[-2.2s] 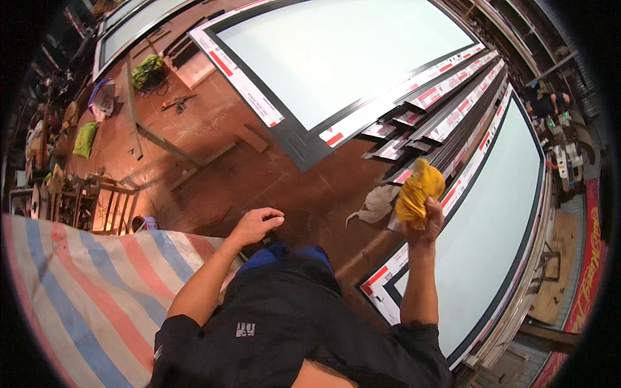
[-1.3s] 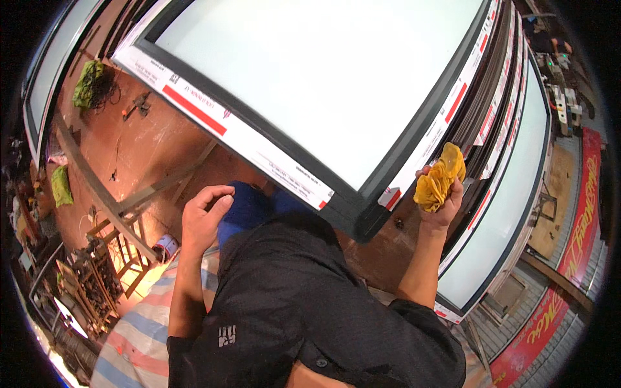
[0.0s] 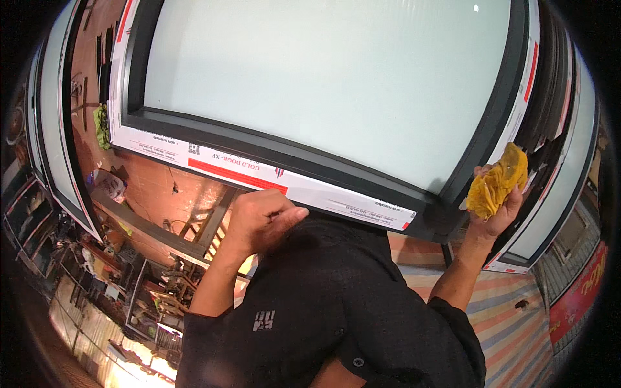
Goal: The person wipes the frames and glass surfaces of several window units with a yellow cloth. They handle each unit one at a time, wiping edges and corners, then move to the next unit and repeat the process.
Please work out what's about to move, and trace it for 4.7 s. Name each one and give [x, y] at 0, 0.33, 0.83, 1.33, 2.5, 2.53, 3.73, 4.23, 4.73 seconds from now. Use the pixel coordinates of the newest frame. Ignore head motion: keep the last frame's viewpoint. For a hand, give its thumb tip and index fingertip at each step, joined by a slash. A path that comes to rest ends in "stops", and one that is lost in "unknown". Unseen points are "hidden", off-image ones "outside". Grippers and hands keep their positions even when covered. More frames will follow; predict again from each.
yellow cloth: [497, 182] [483, 179] [464, 174] [483, 184] [514, 215] [513, 214] [427, 168] [425, 158] [441, 171]
left hand: [305, 213]/[289, 217] [302, 201]/[288, 210] [296, 189]/[291, 204] [280, 191]/[283, 206] [273, 190]/[275, 207] [274, 189]/[275, 207] [418, 164]/[408, 162] [442, 211]/[455, 191] [424, 187]/[427, 162]
right hand: [516, 190]/[505, 161] [501, 182]/[487, 160] [482, 178]/[469, 155] [505, 178]/[490, 159] [530, 202]/[526, 190] [528, 200]/[523, 187] [457, 163]/[450, 156] [476, 174]/[444, 153] [457, 174]/[442, 147]

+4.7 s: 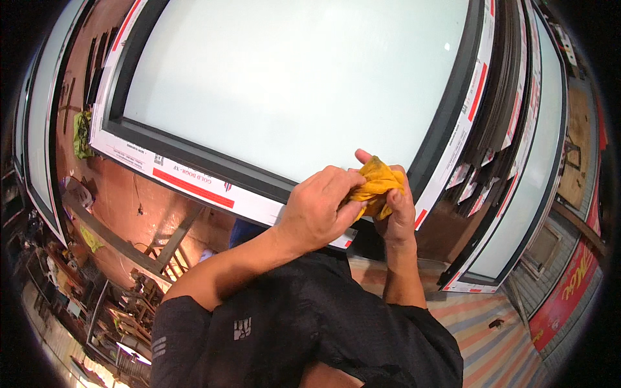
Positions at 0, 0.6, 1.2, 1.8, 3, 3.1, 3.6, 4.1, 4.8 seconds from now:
yellow cloth: [376, 186] [355, 198] [224, 152] [343, 194] [141, 102] [141, 102] [152, 88] [140, 106] outside
left hand: [359, 202]/[360, 177] [141, 136]/[135, 129] [144, 134]/[138, 130] [145, 138]/[139, 135] [150, 139]/[137, 141] [150, 139]/[136, 141] [149, 137]/[137, 137] [152, 140]/[139, 140] [158, 144]/[147, 142]
right hand: [393, 188]/[381, 167] [367, 211]/[356, 192] [237, 155]/[229, 144] [344, 197]/[334, 190] [141, 107]/[143, 92] [140, 107]/[145, 91] [142, 85]/[152, 71] [141, 113]/[142, 99] outside

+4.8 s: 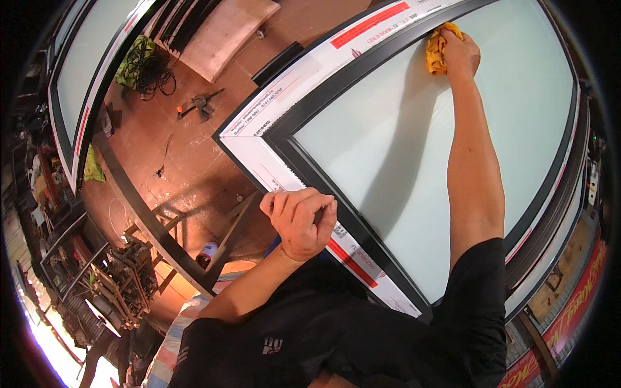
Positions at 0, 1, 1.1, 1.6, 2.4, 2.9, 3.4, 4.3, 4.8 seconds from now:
yellow cloth: [440, 50] [417, 282] [426, 292] [432, 285] [533, 179] [436, 292] [202, 196] [170, 222] [137, 164]
left hand: [332, 203]/[327, 198] [311, 176]/[304, 169] [333, 192]/[326, 188] [433, 293]/[441, 273] [533, 181]/[533, 173] [433, 294]/[437, 288] [210, 194]/[193, 178] [159, 214]/[153, 215] [133, 153]/[130, 150]
right hand: [444, 31]/[447, 38] [421, 285]/[417, 276] [427, 295]/[427, 284] [447, 317]/[452, 302] [437, 303]/[444, 301] [449, 298]/[453, 294] [406, 260]/[423, 244] [387, 239]/[408, 220] [370, 164]/[381, 150]

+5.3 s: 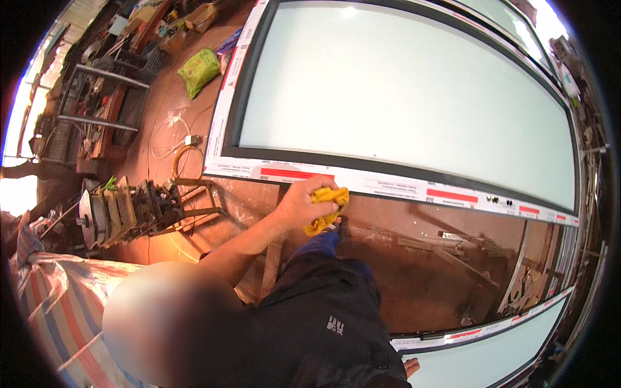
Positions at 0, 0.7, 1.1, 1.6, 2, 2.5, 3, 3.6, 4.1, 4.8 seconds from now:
yellow cloth: [327, 208] [252, 156] [250, 152] [330, 159] [453, 178] [409, 170] [354, 162] [374, 166] [520, 192] [523, 193]
left hand: [333, 206]/[333, 191] [250, 147]/[244, 137] [245, 150]/[250, 142] [328, 164]/[334, 155] [453, 181]/[454, 174] [526, 197]/[525, 194] [355, 166]/[359, 163] [372, 171]/[377, 165] [520, 195]/[519, 190] [526, 199]/[525, 193]
right hand: [420, 359]/[416, 359] [487, 213]/[490, 210] [488, 198]/[487, 197] [520, 219]/[511, 218] [527, 217]/[519, 214] [526, 215]/[517, 213] [527, 214]/[518, 213] [526, 217]/[518, 216] [520, 255]/[517, 258] [521, 252]/[516, 256]

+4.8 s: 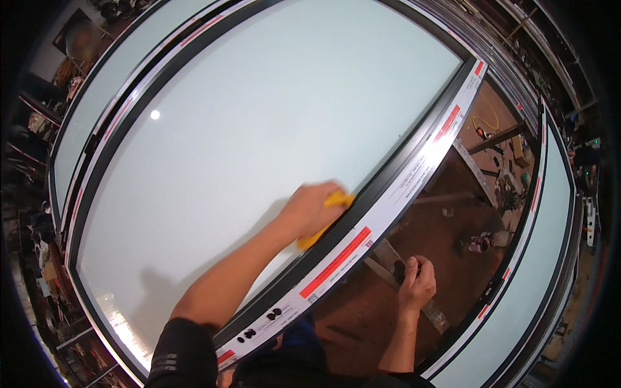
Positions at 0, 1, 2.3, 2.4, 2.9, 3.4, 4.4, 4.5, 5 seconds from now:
yellow cloth: [332, 206] hidden [84, 274] [85, 267] [138, 150] [292, 244] [150, 338] [153, 347] outside
left hand: [342, 210]/[340, 196] [140, 358]/[136, 357] [78, 252]/[76, 251] [82, 242]/[79, 241] [139, 156]/[136, 146] [289, 246]/[285, 231] [152, 337]/[148, 328] [155, 348]/[150, 338] outside
right hand: [414, 258]/[417, 259] [213, 339]/[212, 328] [203, 355]/[215, 341] [201, 360]/[211, 344] [197, 360]/[194, 352] [197, 360]/[193, 354] outside outside outside

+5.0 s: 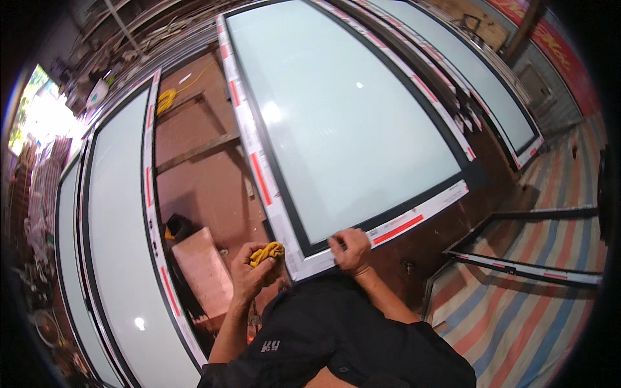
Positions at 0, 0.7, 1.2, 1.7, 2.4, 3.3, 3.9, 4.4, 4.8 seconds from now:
yellow cloth: [266, 255] [298, 255] [396, 200] [492, 156] [504, 137] [502, 121] [515, 101] [506, 87] [480, 55]
left hand: [272, 259]/[266, 248] [295, 242]/[293, 234] [394, 187]/[391, 182] [493, 143]/[488, 140] [504, 129]/[500, 129] [500, 113]/[499, 112] [514, 94]/[512, 93] [506, 83]/[503, 81] [479, 50]/[476, 50]
right hand: [334, 236]/[340, 234] [345, 233]/[342, 239] [479, 218]/[473, 219] [525, 233]/[521, 234] [526, 203]/[522, 207] [540, 191]/[538, 194] [540, 163]/[541, 165] [522, 122]/[522, 125] [515, 118]/[515, 120]

